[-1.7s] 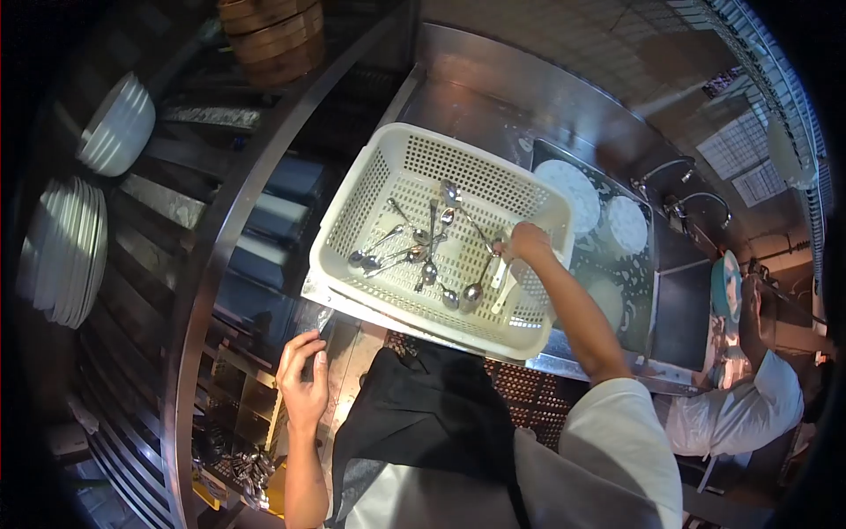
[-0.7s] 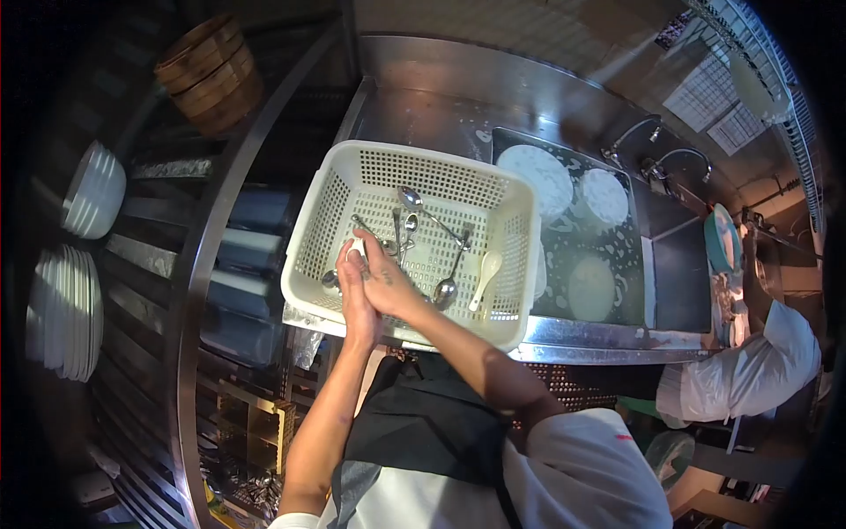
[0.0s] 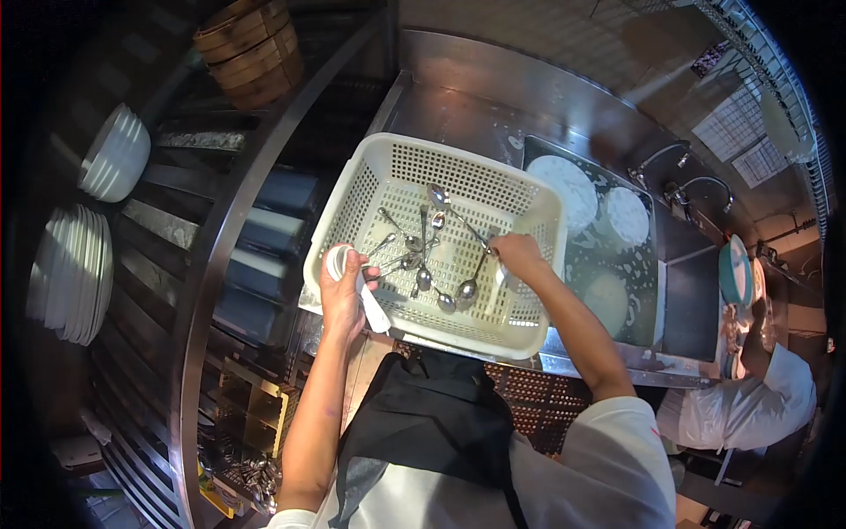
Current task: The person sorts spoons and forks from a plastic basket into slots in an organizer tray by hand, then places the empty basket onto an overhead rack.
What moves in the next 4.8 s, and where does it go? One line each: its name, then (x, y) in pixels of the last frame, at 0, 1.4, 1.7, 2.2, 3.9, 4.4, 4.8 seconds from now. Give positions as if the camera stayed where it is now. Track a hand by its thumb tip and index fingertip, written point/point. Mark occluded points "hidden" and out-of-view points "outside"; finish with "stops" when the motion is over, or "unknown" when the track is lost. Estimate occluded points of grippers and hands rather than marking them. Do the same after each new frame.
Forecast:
white soup spoon: (360, 291) (236, 406) hidden hidden hidden hidden hidden
pair of large metal spoons: (469, 249) (469, 249) (469, 249) (464, 246) (485, 297) (486, 293) (462, 265)
left hand: (356, 246)/(353, 243) (230, 398)/(219, 398) (237, 375)/(226, 370) (224, 378)/(207, 377) (241, 486)/(239, 484) (235, 465)/(226, 461) (235, 457)/(228, 448)
right hand: (506, 250)/(504, 249) (320, 392)/(311, 374) (388, 334)/(386, 318) (457, 214)/(466, 212) (501, 298)/(493, 280) (496, 290)/(482, 280) (458, 273)/(450, 269)

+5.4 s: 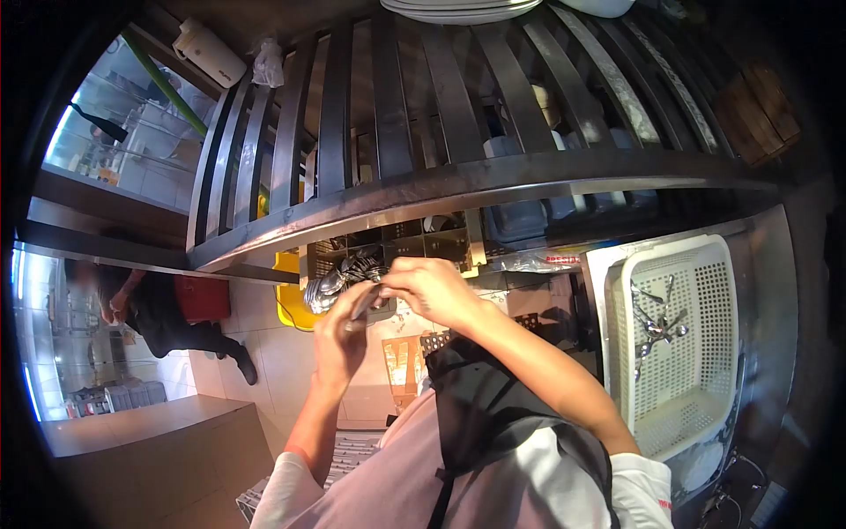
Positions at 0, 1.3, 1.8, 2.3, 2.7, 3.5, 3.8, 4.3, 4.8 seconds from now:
bunch of small metal spoons: (654, 321) (654, 321) (654, 321) (654, 321) (672, 316) (672, 308) (678, 285) (697, 277) (676, 292)
left hand: (366, 309)/(372, 280) (337, 245)/(331, 248) (373, 250)/(355, 234) (447, 244)/(438, 227) (438, 257)/(435, 242) (446, 282)/(446, 269) (451, 279)/(450, 267) (438, 296)/(438, 284) (445, 310)/(444, 298)
right hand: (392, 294)/(389, 280) (660, 342)/(659, 339) (698, 351)/(702, 342) (664, 355)/(664, 371) (680, 325)/(682, 320) (667, 310)/(674, 320) (671, 297)/(680, 299) (703, 285)/(704, 281) (687, 307)/(688, 301)

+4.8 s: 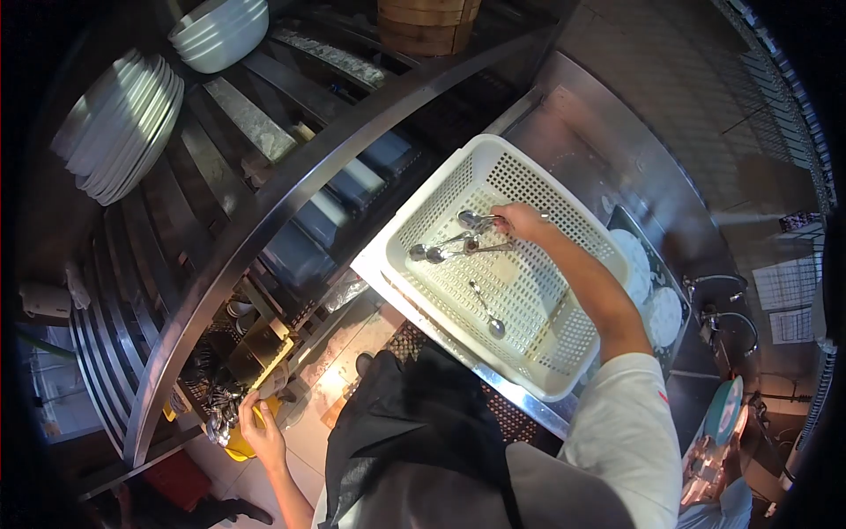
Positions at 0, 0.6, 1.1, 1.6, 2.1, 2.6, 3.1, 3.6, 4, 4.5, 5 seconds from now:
slotted cutlery organizer tray: (233, 360) (233, 360) (233, 360) (233, 360) (233, 360) (233, 360) (233, 360) (233, 360) (233, 360) (239, 378) (236, 362)
bunch of small metal spoons: (484, 221) (438, 235) (449, 244) (479, 288) (485, 292) (531, 246) (272, 352) (256, 321) hidden hidden hidden
left hand: (264, 400)/(259, 392) (255, 393)/(252, 386) (261, 397)/(258, 389) (265, 393)/(262, 385) (271, 398)/(269, 390) (327, 380)/(315, 354) (255, 356)/(241, 358) (235, 330)/(225, 324) (247, 327)/(237, 321) (196, 405)/(190, 403) (214, 400)/(207, 397)
right hand: (503, 225)/(501, 219) (456, 233)/(459, 227) (460, 248)/(465, 237) (494, 281)/(493, 277) (502, 292)/(497, 287) (504, 255)/(501, 269) (274, 376)/(265, 368) (244, 345)/(240, 330) (253, 348)/(251, 332) (278, 318)/(287, 311) (291, 306)/(289, 294)

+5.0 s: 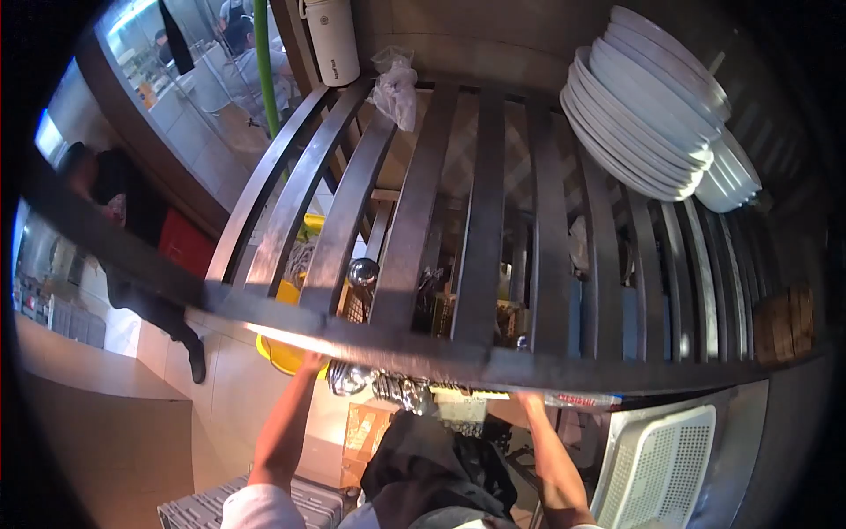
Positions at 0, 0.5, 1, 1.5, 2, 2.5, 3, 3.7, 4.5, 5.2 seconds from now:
white perforated plastic basket: (664, 473) (664, 473) (664, 473) (664, 473) (657, 521) outside (469, 380) (437, 220) (448, 222) (412, 381)
slotted cutlery organizer tray: (423, 344) (445, 257) (461, 232) stops
left hand: (343, 325)/(336, 313) (337, 328)/(331, 316) (339, 331)/(332, 319) (520, 400)/(518, 385) (652, 494)/(663, 468) (323, 449)/(380, 432) (327, 349)/(354, 350) (317, 340)/(320, 334) (298, 342)/(301, 338) (309, 364)/(311, 350)
right hand: (517, 366)/(523, 356) (537, 323)/(544, 316) (530, 328)/(535, 322) outside outside outside (568, 382)/(561, 380) (582, 394)/(578, 387) (542, 351)/(542, 345) (529, 382)/(521, 371)

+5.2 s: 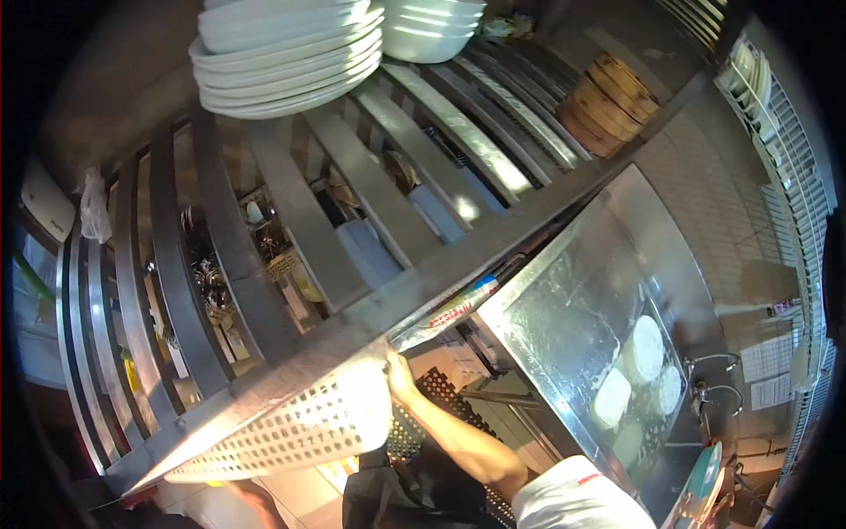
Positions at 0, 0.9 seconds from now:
white perforated plastic basket: (291, 423) (511, 436)
left hand: (217, 475)/(215, 461) (417, 437)/(414, 411)
right hand: (382, 344)/(370, 339) (634, 359)/(616, 361)

